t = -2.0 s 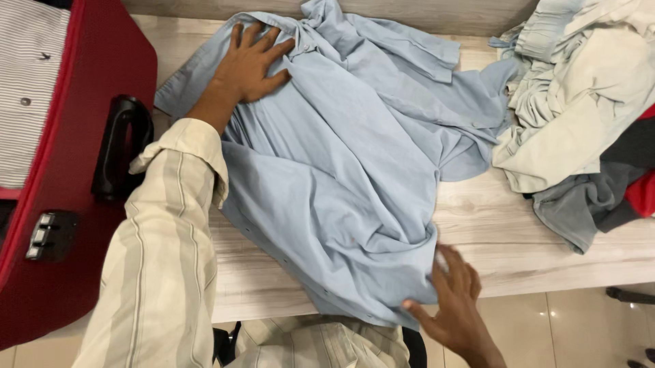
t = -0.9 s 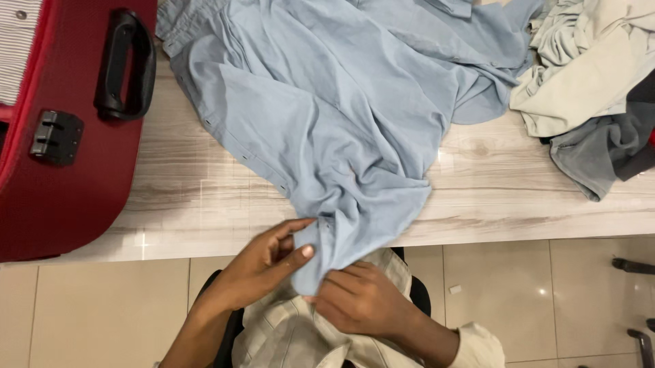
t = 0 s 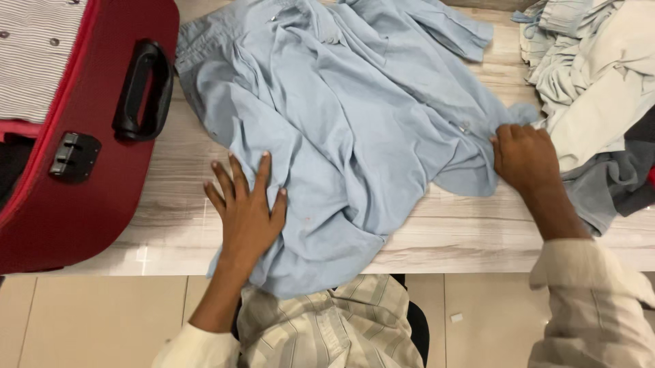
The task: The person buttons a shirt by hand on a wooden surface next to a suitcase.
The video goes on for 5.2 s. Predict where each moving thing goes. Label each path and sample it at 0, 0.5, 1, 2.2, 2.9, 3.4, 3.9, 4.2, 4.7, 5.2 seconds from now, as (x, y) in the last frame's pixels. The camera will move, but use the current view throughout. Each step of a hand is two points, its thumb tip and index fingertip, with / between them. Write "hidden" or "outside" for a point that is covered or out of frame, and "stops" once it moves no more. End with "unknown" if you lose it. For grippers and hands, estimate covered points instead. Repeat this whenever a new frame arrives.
light blue button-up shirt: (343, 133) (374, 156) (349, 168) (349, 145) (354, 158) (355, 153) (351, 155) (348, 157) stops
left hand: (280, 189)/(259, 153) (299, 102)/(310, 67) (224, 167)/(234, 153) outside (339, 75)/(334, 67) (314, 44)/(313, 44) (318, 72)/(315, 74) (325, 78)/(320, 78) (336, 95)/(329, 90) (313, 98)/(314, 87)
right hand: (493, 139)/(503, 142) (502, 276)/(511, 277) (456, 173)/(455, 159) (422, 43)/(421, 42) (352, 96)/(355, 83) (381, 64)/(382, 62) (358, 87)/(356, 78) (350, 99)/(354, 90) (355, 82)/(358, 82) (360, 85)/(354, 82)

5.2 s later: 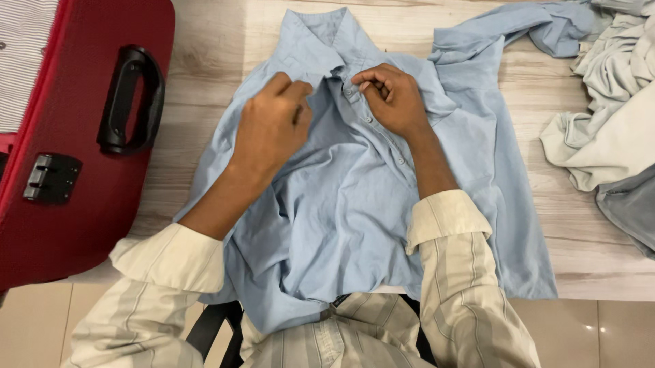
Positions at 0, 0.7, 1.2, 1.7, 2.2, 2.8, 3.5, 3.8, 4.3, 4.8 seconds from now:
light blue button-up shirt: (350, 174) (356, 168) (357, 163) (358, 158) (361, 153) (359, 151) stops
left hand: (308, 110)/(309, 98) (341, 112)/(329, 101) (341, 66)/(337, 66) (352, 65)/(347, 63) (350, 51)/(344, 49) (354, 48)/(350, 48) (352, 48)/(351, 44) (352, 50)/(353, 45) (354, 60)/(353, 41) (353, 57)/(354, 48)
right hand: (363, 87)/(356, 84) (354, 99)/(356, 87) (362, 72)/(366, 63) (362, 65)/(364, 57) (365, 54)/(364, 41) (364, 53)/(367, 46) (360, 55)/(359, 46) (360, 55)/(361, 45) (359, 55)/(361, 39) (364, 50)/(365, 38)

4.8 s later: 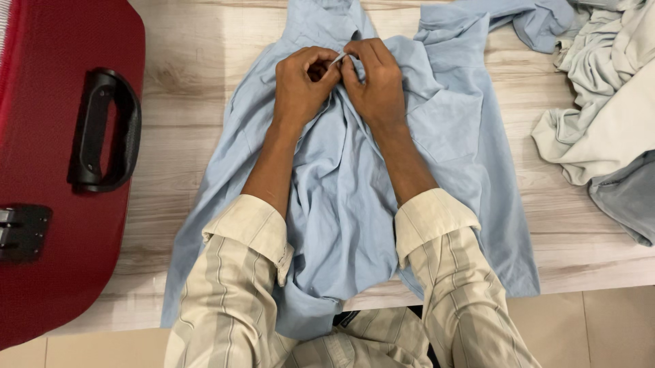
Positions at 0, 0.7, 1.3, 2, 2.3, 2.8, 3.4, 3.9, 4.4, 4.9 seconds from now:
left hand: (336, 66)/(336, 56) (338, 64)/(335, 57) (332, 92)/(313, 87) (329, 82)/(325, 96) (334, 89)/(321, 96) (329, 76)/(324, 78) (322, 79)/(319, 78) (325, 81)/(324, 77) (327, 87)/(327, 79) (332, 91)/(329, 79)
right hand: (347, 60)/(346, 47) (365, 86)/(361, 76) (361, 86)/(365, 85) (366, 61)/(366, 62) (338, 86)/(342, 80) (334, 92)/(334, 83) (334, 85)/(335, 78) (333, 87)/(337, 80) (333, 90)/(338, 69) (334, 88)/(340, 82)

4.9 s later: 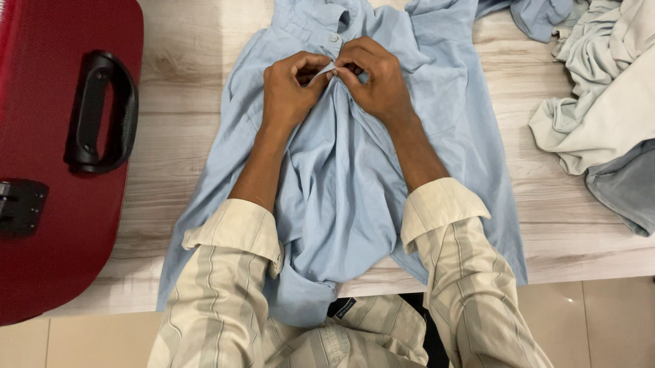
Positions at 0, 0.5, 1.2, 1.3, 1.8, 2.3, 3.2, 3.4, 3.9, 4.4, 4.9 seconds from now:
left hand: (332, 72)/(329, 60) (331, 72)/(331, 67) (326, 73)/(325, 67) (325, 73)/(325, 67) (306, 75)/(297, 63) (289, 93)/(289, 93) (320, 62)/(319, 60) (309, 57)/(308, 57) (327, 89)/(325, 83) (320, 81)/(317, 74) (323, 87)/(322, 75)
right hand: (334, 69)/(339, 64) (338, 70)/(336, 59) (360, 66)/(360, 60) (373, 84)/(378, 79) (371, 123)/(374, 116) (370, 86)/(374, 83) (334, 81)/(337, 77) (336, 98)/(335, 94) (334, 81)/(333, 76) (330, 90)/(330, 86) (333, 86)/(334, 84)

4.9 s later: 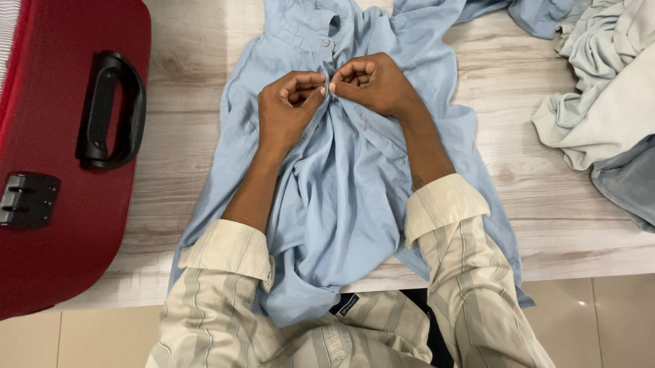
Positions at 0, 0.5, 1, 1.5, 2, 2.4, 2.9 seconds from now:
light blue button-up shirt: (341, 149) (339, 150) (341, 151) (338, 152) (335, 156) (333, 160) (338, 138)
left hand: (322, 90)/(322, 78) (329, 90)/(323, 80) (323, 88)/(321, 78) (322, 86)/(320, 81) (314, 78)/(318, 74) (305, 141)/(294, 130) (307, 72)/(302, 69)
right hand: (332, 88)/(333, 86) (332, 87)/(329, 84) (332, 88)/(330, 88) (339, 75)/(339, 71) (361, 139)/(362, 132) (352, 133)/(355, 128) (350, 79)/(353, 80)

